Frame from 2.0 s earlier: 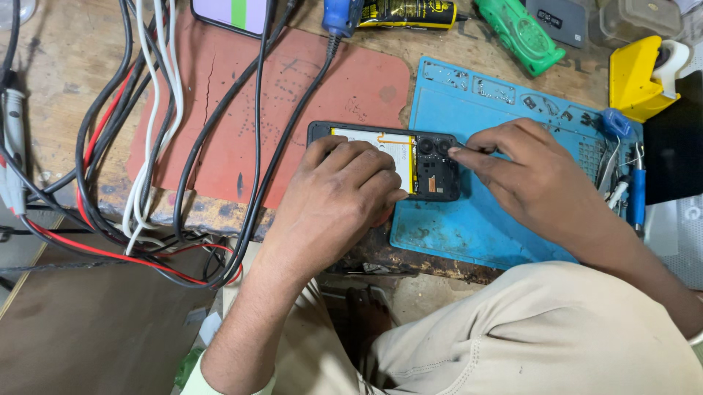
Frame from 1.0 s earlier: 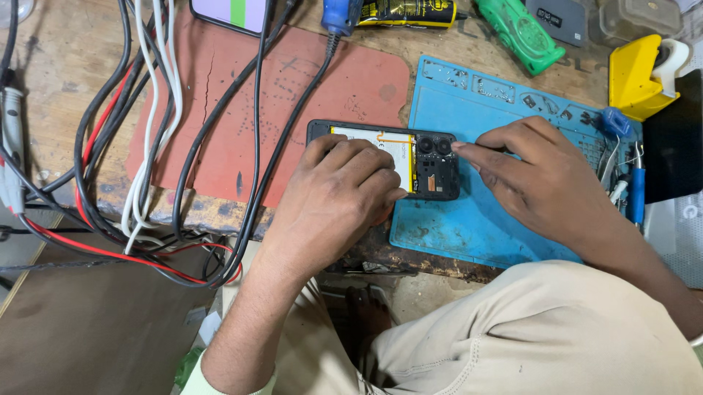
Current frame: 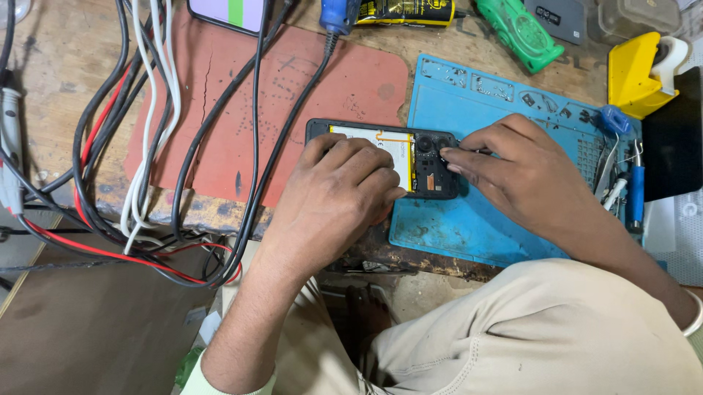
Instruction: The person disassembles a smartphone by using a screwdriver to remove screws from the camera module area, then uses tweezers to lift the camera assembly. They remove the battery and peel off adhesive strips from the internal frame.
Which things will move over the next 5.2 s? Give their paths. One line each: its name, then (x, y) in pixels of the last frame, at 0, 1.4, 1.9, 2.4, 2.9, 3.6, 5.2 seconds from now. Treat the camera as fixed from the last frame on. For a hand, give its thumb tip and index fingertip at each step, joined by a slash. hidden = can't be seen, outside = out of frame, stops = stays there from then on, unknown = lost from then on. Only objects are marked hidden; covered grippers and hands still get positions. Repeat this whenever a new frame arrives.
left hand: (394, 195)/(388, 176) (395, 195)/(387, 179) (391, 197)/(389, 177) (395, 197)/(388, 178) (393, 195)/(388, 179) (395, 195)/(389, 179) (405, 172)/(392, 143)
right hand: (470, 181)/(448, 159) (501, 149)/(477, 138) (479, 203)/(445, 162) (466, 196)/(442, 160) (467, 200)/(450, 157) (477, 209)/(448, 163) outside

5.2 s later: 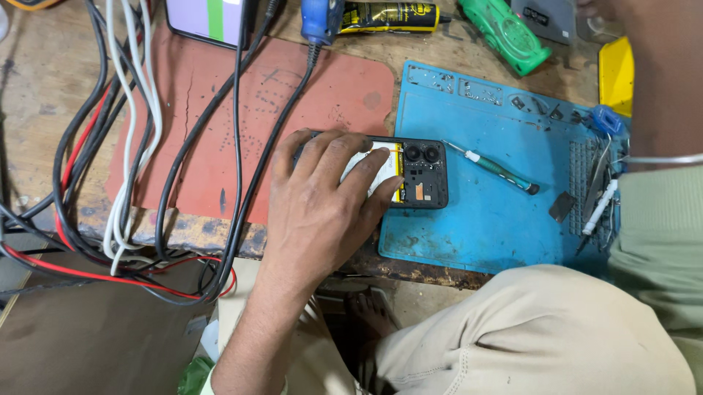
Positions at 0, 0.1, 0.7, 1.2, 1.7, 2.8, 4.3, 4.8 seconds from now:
black smartphone with exposed battery: (371, 170) (371, 169) (369, 168) (370, 169) (369, 168) (369, 169) (381, 175) (387, 105)
curved metal tweezers: (599, 170) (599, 170) (618, 175) (516, 185) (496, 185) hidden hidden hidden
dual camera lens cover: (422, 155) (422, 155) (422, 155) (422, 155) (422, 155) (422, 155) (437, 157) hidden
left hand: (395, 181)/(380, 153) (392, 182)/(381, 154) (391, 187)/(377, 159) (394, 188)/(381, 162) (396, 186)/(382, 160) (394, 184)/(382, 158) (405, 222)/(394, 134) (395, 147)/(315, 63)
right hand: outside (632, 7)/outside (601, 176)/(619, 177) (511, 187)/(519, 171) (483, 189)/(487, 172) (597, 32)/(601, 35) (441, 168)/(436, 147) (480, 122)/(440, 118)

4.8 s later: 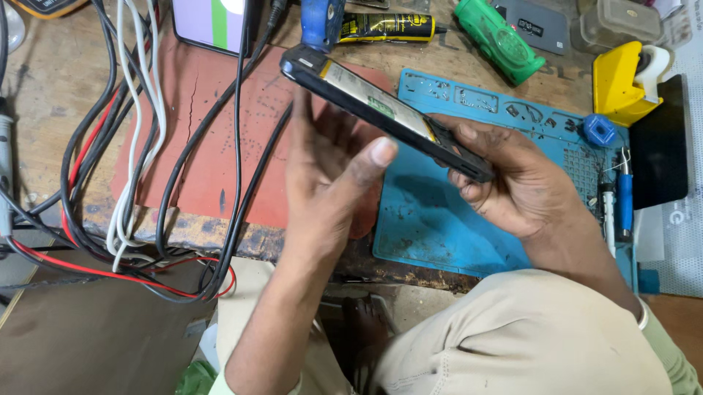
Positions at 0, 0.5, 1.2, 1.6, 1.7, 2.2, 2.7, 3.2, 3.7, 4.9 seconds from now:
black smartphone with exposed battery: (384, 112) (355, 102) (353, 98) (359, 97) (351, 95) (376, 103) (433, 129) (411, 158) (413, 172) (361, 80)
left hand: (390, 152)/(316, 71) (399, 110)/(329, 59) (408, 116)/(307, 61) (412, 112)/(316, 58) (409, 109)/(316, 59) (429, 123)/(330, 56) (458, 185)/(403, 54) (397, 215)/(439, 78) (396, 218)/(452, 99) (420, 86)/(324, 26)
right hand: (476, 130)/(437, 125) (434, 166)/(421, 148) (431, 170)/(421, 154) (431, 166)/(423, 150) (431, 171)/(422, 152) (432, 164)/(428, 133) (523, 78)/(515, 51) (506, 138)/(492, 83) (501, 124)/(492, 110) (430, 163)/(438, 111)

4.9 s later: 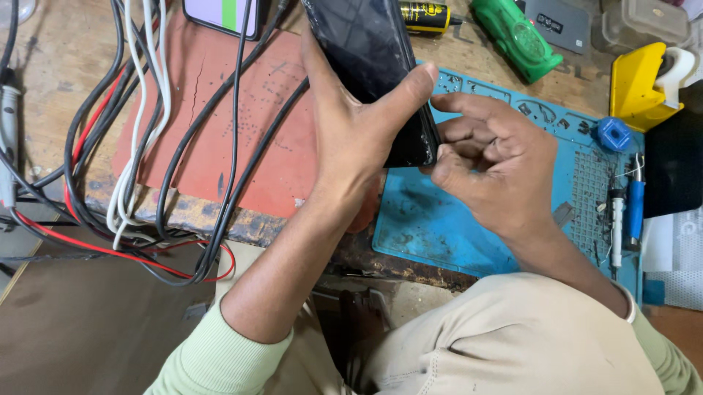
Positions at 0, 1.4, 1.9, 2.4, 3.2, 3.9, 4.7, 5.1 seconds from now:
black smartphone with exposed battery: (371, 68) (436, 137) (381, 195) (364, 223) (398, 175) (350, 163) (375, 157) (364, 180)
left hand: (431, 77)/(336, 11) (429, 203)/(441, 32) (355, 253)/(421, 94) (297, 251)/(438, 146) (356, 206)/(431, 77) (301, 172)/(359, 92) (366, 151)/(283, 106) (368, 193)/(342, 101)
right hand: (437, 157)/(448, 105) (546, 97)/(527, 74) (477, 150)/(457, 122) (463, 195)/(444, 173) (492, 136)/(461, 120) (456, 173)/(457, 159) (457, 236)/(434, 186) (444, 263)/(420, 213)

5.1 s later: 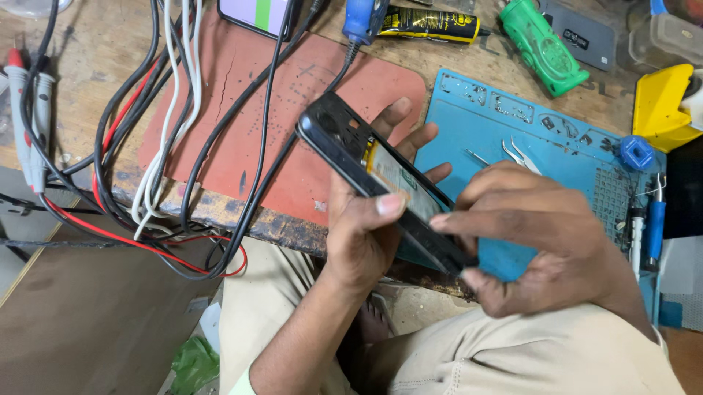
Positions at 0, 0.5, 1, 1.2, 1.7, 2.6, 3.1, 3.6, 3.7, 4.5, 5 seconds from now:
black smartphone with exposed battery: (387, 184) (391, 183) (392, 191) (407, 201) (426, 225) (418, 228) (407, 211) (415, 243) (415, 243) (414, 255) (419, 252)
curved metal tweezers: (525, 161) (525, 161) (525, 161) (525, 161) (525, 161) (525, 161) (534, 173) (637, 124) (595, 146) (551, 218) (534, 229)
dual camera lens cover: hidden (348, 151) (353, 153) (377, 154) (416, 165) (400, 162) (384, 141) (405, 182) (404, 182) (409, 204) (420, 205)
left hand: (392, 198)/(367, 104) (294, 163)/(380, 107) (295, 157)/(381, 96) (322, 146)/(394, 94) (368, 150)/(448, 151) (374, 184)/(436, 143) (361, 151)/(447, 123) (373, 151)/(452, 129) (372, 151)/(449, 130) (377, 169)/(458, 141) (391, 175)/(456, 147)
right hand: (462, 271)/(442, 220) (445, 307)/(410, 267) (454, 315)/(432, 281) (452, 226)/(467, 193) (419, 198)/(419, 133) (451, 165)/(472, 109) (541, 180)/(552, 163) (614, 145)/(636, 66) (567, 191)/(581, 88) (488, 211)/(505, 182) (470, 213)/(487, 187)

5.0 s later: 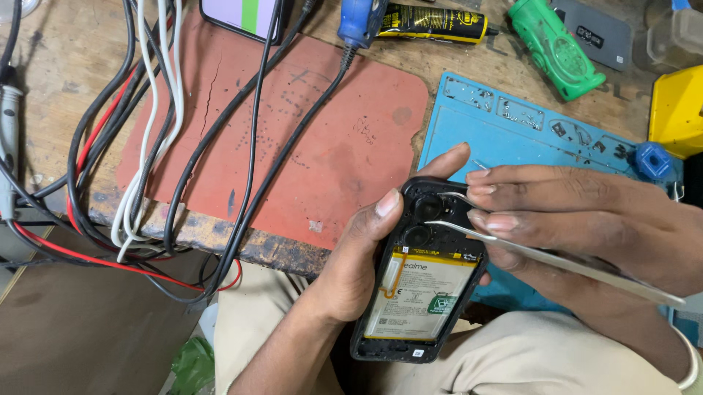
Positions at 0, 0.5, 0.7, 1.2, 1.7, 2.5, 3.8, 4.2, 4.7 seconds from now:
black smartphone with exposed battery: (423, 272) (423, 284) (417, 277) (415, 283) (423, 261) (425, 252) (413, 248) (406, 245) (407, 235)
curved metal tweezers: (555, 258) (541, 179) (545, 201) (525, 178) (610, 142) (486, 228) hidden hidden (566, 176)
dual camera lens cover: (423, 221) (424, 227) (421, 212) (422, 213) (419, 190) (433, 193) (647, 28) (620, 39) (616, 44)
left hand: (392, 192)/(461, 154) (393, 186)/(464, 156) (394, 175)/(458, 149) (397, 173)/(462, 149) (390, 188)/(456, 137) (396, 164)/(451, 132) (365, 155)/(431, 122) (355, 150)/(419, 118) (338, 150)/(440, 154)
right hand: (479, 231)/(499, 206) (491, 208)/(496, 186) (478, 216)/(489, 190) (480, 205)/(481, 186) (556, 152)/(547, 136) (427, 217)/(451, 164) (644, 61)/(665, 42) (626, 35)/(661, 23) (562, 184)/(567, 164)

